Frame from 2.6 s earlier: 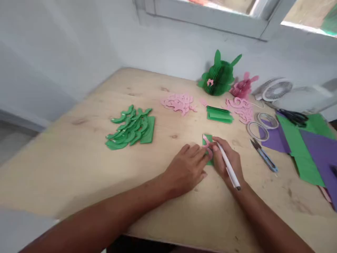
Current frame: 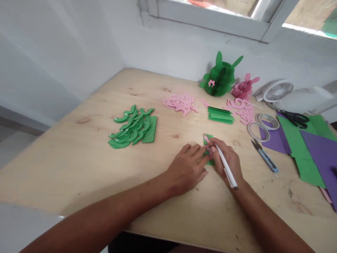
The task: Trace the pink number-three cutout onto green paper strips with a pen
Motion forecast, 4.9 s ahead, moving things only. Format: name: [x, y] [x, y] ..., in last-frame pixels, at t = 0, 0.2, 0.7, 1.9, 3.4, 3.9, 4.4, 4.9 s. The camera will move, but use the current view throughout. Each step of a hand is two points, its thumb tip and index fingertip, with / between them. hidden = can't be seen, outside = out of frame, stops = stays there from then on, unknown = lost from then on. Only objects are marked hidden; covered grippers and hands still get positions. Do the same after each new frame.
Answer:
white pen: [226, 166] [225, 166] [222, 167] [219, 165] [221, 168] [222, 168] stops
left hand: [207, 171]/[211, 159] [207, 170]/[210, 158] [206, 163]/[209, 159] [203, 147]/[205, 149] stops

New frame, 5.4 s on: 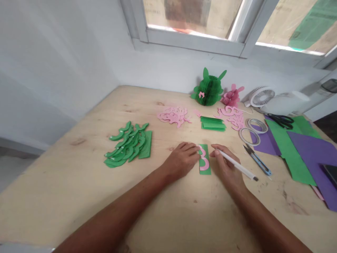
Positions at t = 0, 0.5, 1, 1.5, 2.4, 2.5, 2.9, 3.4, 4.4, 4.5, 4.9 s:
white pen: [236, 164] [223, 160] [215, 162] [231, 142] [222, 143] [222, 145] [217, 149] [221, 142] [218, 143] stops
right hand: [215, 151]/[212, 148] [207, 148]/[203, 144] [203, 148]/[197, 144] [211, 139]/[206, 138] [204, 141]/[204, 142] [205, 141]/[203, 141] [203, 144]/[200, 141] [206, 140]/[205, 141] [203, 143]/[204, 144] stops

